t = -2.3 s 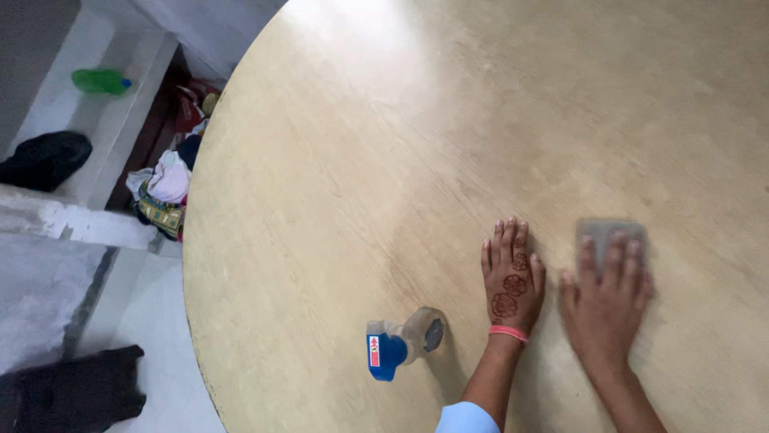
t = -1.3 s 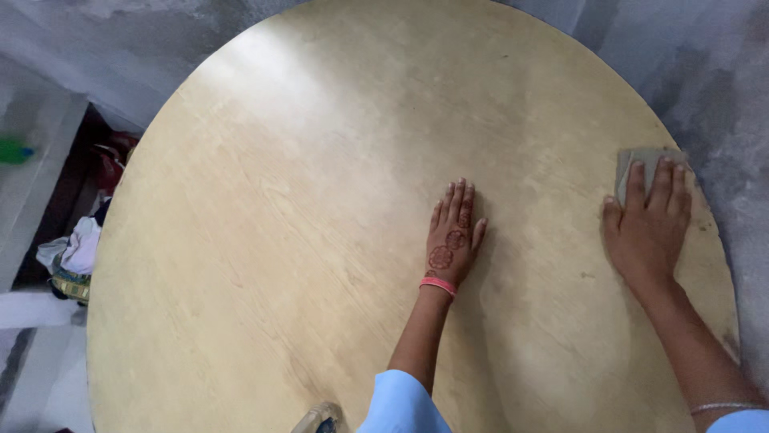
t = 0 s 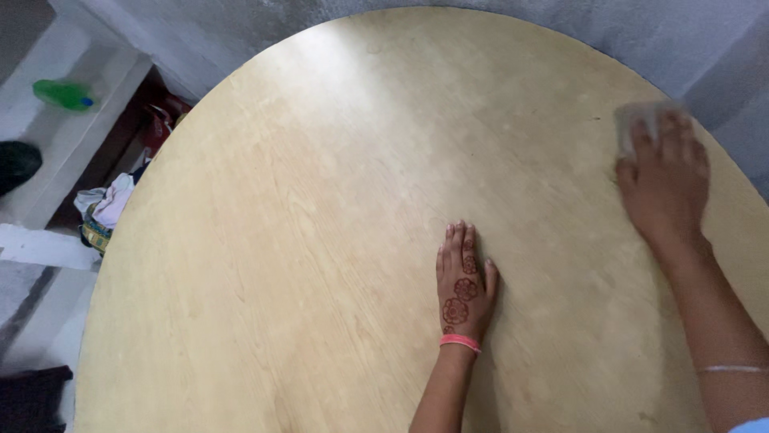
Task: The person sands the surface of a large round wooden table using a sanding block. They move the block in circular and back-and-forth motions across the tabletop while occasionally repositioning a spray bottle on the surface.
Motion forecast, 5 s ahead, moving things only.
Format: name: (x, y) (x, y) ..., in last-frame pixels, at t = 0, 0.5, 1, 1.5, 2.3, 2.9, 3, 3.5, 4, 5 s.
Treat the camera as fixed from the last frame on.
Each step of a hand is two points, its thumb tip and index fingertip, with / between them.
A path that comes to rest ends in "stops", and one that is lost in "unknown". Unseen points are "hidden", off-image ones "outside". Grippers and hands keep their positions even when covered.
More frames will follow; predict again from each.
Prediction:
grey sanding block: (649, 127) (548, 204) (561, 247) (720, 361) outside outside outside outside outside outside
left hand: (488, 260)/(469, 223) (488, 274)/(476, 238) (451, 376)/(436, 331) (457, 390)/(450, 349) outside outside outside outside outside outside
right hand: (620, 160)/(639, 121) (520, 243)/(535, 201) (549, 288)/(555, 243) (635, 357)/(683, 338) outside outside outside outside outside outside

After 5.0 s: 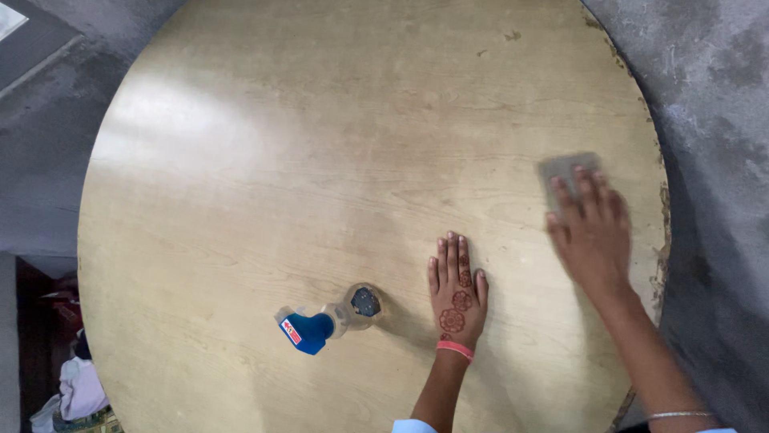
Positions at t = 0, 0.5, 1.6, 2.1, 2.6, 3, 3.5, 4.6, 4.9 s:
grey sanding block: (571, 180) (542, 220) (520, 325) (515, 368) (481, 374) (340, 352) (266, 315) (203, 273) (203, 250)
left hand: (480, 271)/(460, 237) (486, 295)/(467, 258) (471, 366)/(455, 327) (467, 376)/(451, 338) (449, 383)/(440, 346) (323, 379)/(320, 352) (242, 364)/(232, 340) (226, 334)/(222, 315) (206, 272)/(190, 251)
right hand: (548, 220)/(561, 183) (524, 257)/(536, 218) (491, 354)/(510, 315) (487, 396)/(508, 361) (450, 391)/(471, 363) (321, 374)/(329, 349) (259, 342)/(263, 314) (208, 296)/(202, 273) (309, 202)/(326, 193)

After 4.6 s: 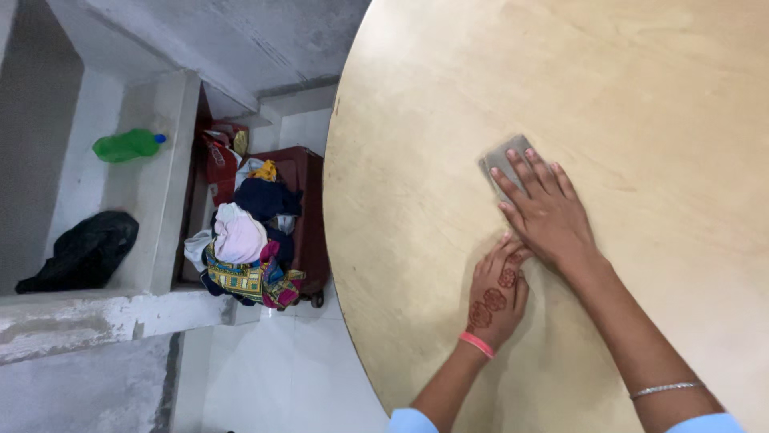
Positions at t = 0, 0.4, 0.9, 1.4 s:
grey sanding block: (511, 166) (517, 129) (524, 80) outside
left hand: (523, 272)/(527, 242) (500, 165)/(490, 123) (508, 163)/(498, 120) (512, 157)/(499, 113)
right hand: (506, 204)/(504, 164) outside (510, 121)/(505, 85) outside

